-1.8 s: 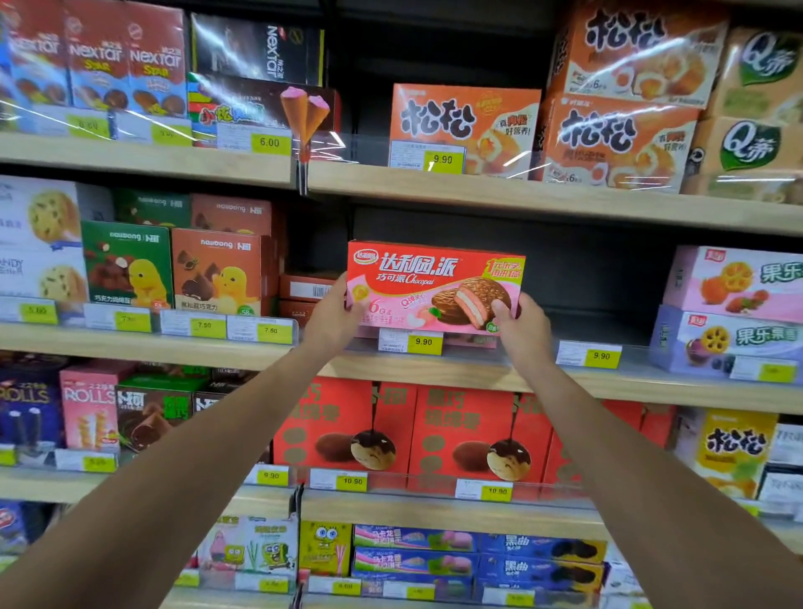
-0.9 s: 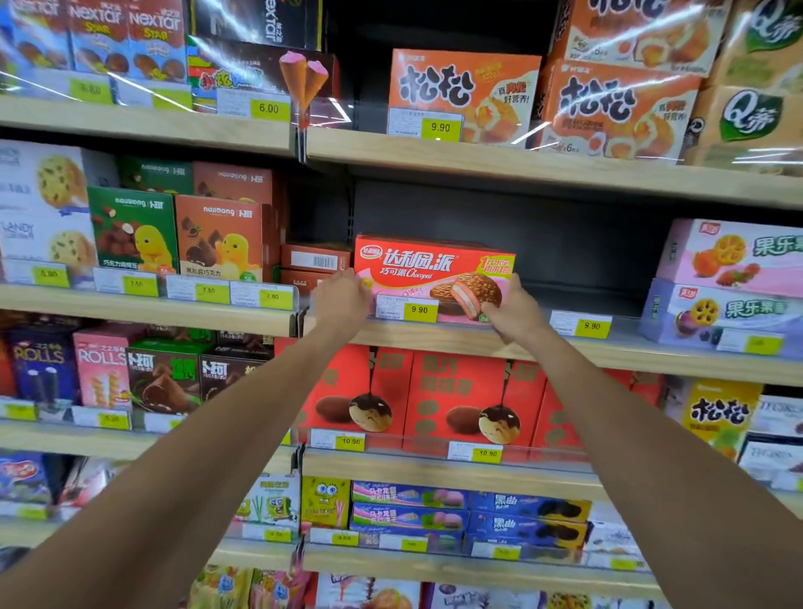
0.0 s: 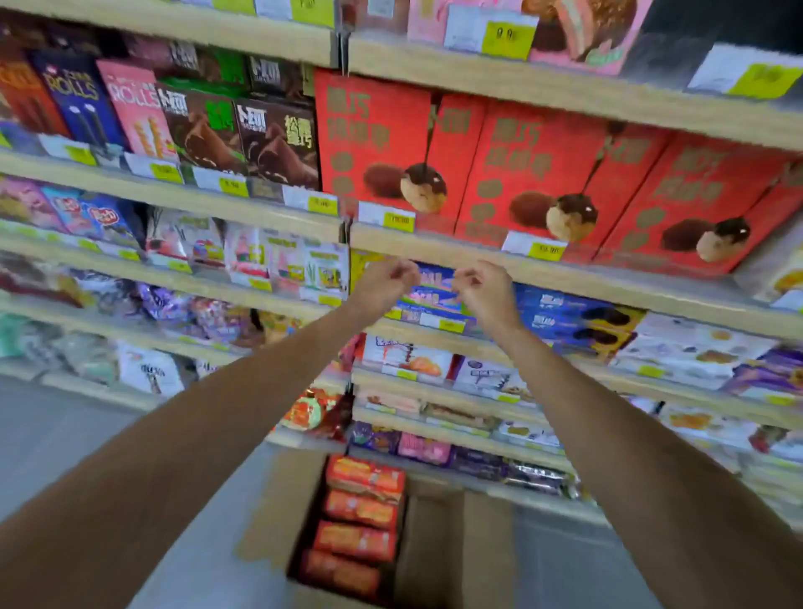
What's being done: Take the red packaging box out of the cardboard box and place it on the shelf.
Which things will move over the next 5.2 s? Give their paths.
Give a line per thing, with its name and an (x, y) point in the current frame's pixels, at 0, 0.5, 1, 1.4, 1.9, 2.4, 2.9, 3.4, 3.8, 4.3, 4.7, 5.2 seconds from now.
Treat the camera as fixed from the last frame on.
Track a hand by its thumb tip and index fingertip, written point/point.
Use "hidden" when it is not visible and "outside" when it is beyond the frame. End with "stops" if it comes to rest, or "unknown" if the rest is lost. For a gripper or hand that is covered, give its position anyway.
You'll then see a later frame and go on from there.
red and green Chocopai box: (366, 477) (366, 477) (366, 477) (357, 479) (382, 539) (401, 499) (424, 389) (507, 214) (602, 88) outside outside outside
left hand: (414, 276)/(418, 278) (359, 476)/(351, 467) (363, 501)/(356, 476) (365, 508)/(367, 475) (373, 566)/(379, 534) (407, 513)/(404, 470) (439, 374)/(423, 369) (548, 143)/(515, 157) outside/(530, 10) outside outside outside
right hand: (457, 282)/(449, 283) (395, 474)/(392, 476) (377, 490)/(381, 472) (388, 499)/(387, 472) (419, 574)/(412, 534) (433, 507)/(426, 469) (462, 359)/(476, 316) (585, 161)/(589, 171) (728, 24)/(717, 56) outside outside outside

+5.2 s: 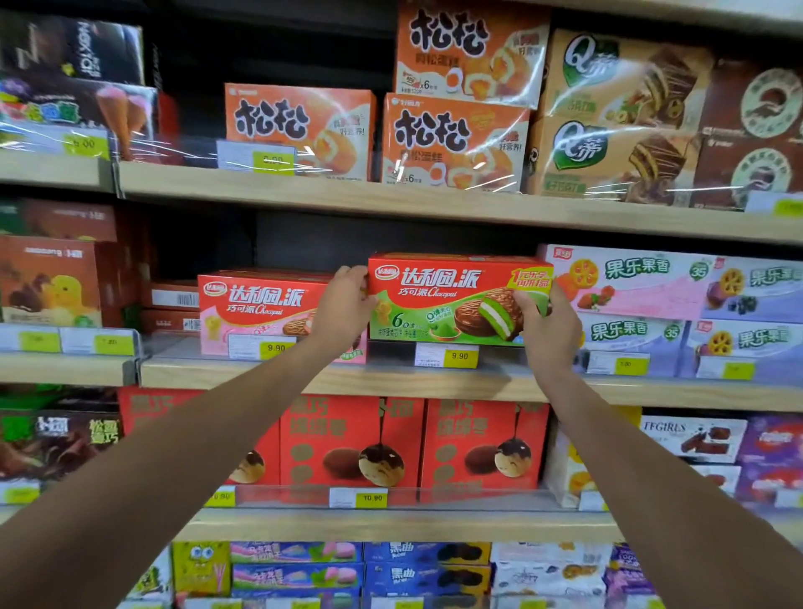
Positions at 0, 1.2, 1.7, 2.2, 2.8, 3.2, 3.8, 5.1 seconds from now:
red and green Chocopai box: (459, 300) (435, 326) (417, 351) stops
left hand: (374, 295)/(372, 279) (378, 312)/(381, 282) (321, 428)/(319, 398) outside outside outside outside outside
right hand: (520, 289)/(532, 289) (480, 315)/(491, 289) (357, 418)/(359, 396) outside outside outside outside outside

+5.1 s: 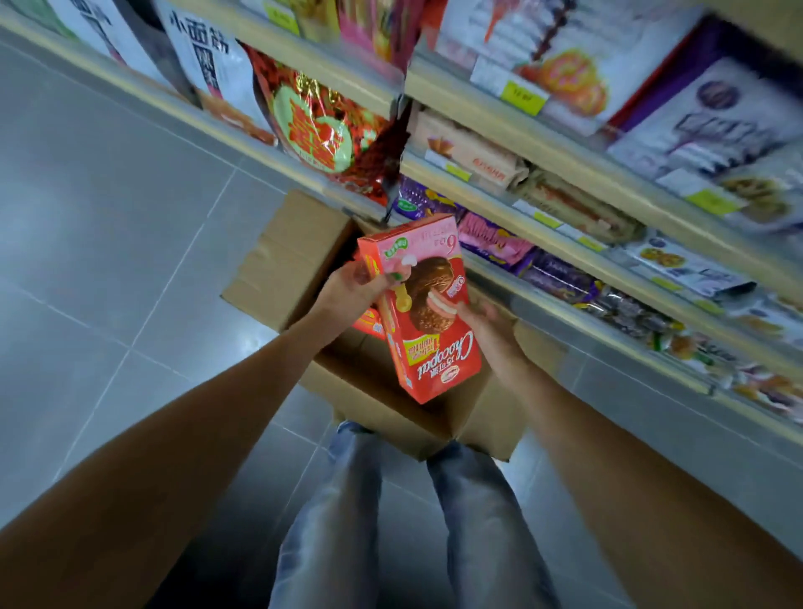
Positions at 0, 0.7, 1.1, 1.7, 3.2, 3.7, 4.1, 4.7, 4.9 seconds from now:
red and pink Chocopai box: (422, 308) (691, 135) hidden hidden hidden hidden hidden hidden hidden
left hand: (400, 279)/(396, 281) outside unknown
right hand: (448, 299)/(460, 303) (722, 18)/(699, 63) unknown

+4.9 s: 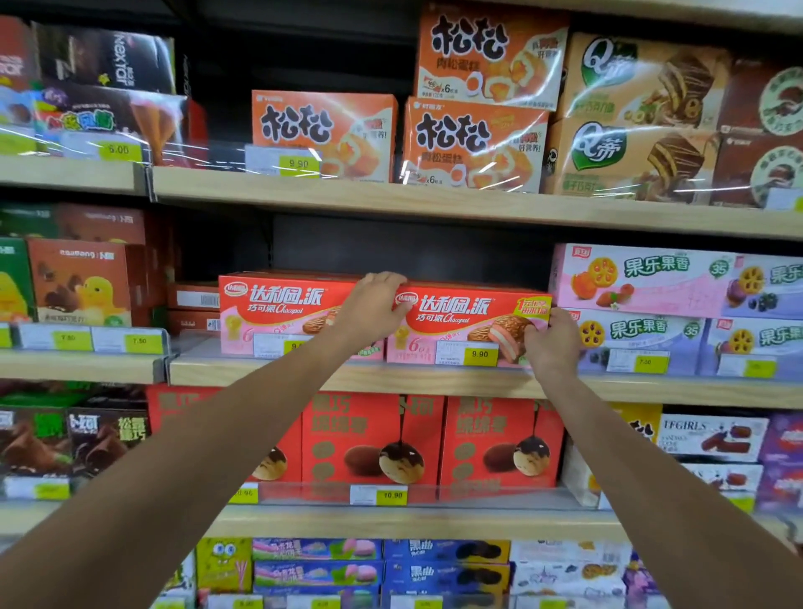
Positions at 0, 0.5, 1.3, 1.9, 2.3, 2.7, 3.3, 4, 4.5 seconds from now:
red and pink Chocopai box: (468, 326) (445, 342) stops
red and pink Chocopai box: outside outside outside outside outside outside outside (304, 562) (399, 389)
left hand: (410, 298)/(403, 273) (335, 401)/(342, 396) outside outside outside outside outside (313, 513)/(320, 505) (412, 338)/(398, 330)
right hand: (534, 329)/(541, 321) (401, 404)/(392, 410) outside outside outside outside outside (340, 468)/(357, 442) (447, 314)/(476, 295)

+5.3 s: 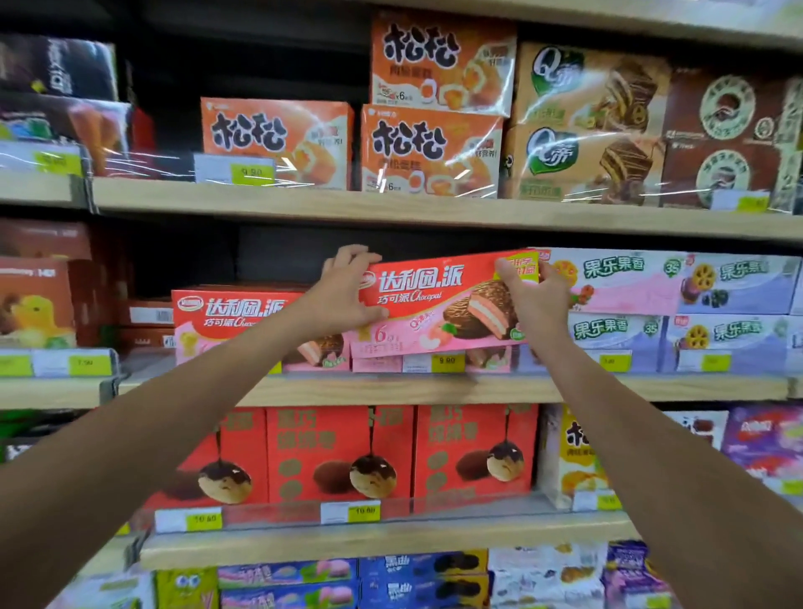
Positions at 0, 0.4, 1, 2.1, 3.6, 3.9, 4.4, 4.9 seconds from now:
red and pink Chocopai box: (444, 303) (448, 307) (444, 305) (381, 351) stops
left hand: (390, 311)/(379, 253) (395, 309)/(388, 255) (390, 306)/(385, 258) (342, 361)/(346, 343) outside outside outside outside
right hand: (499, 260)/(510, 269) (505, 265)/(510, 286) (497, 278)/(504, 286) (420, 339)/(418, 339) outside outside outside outside

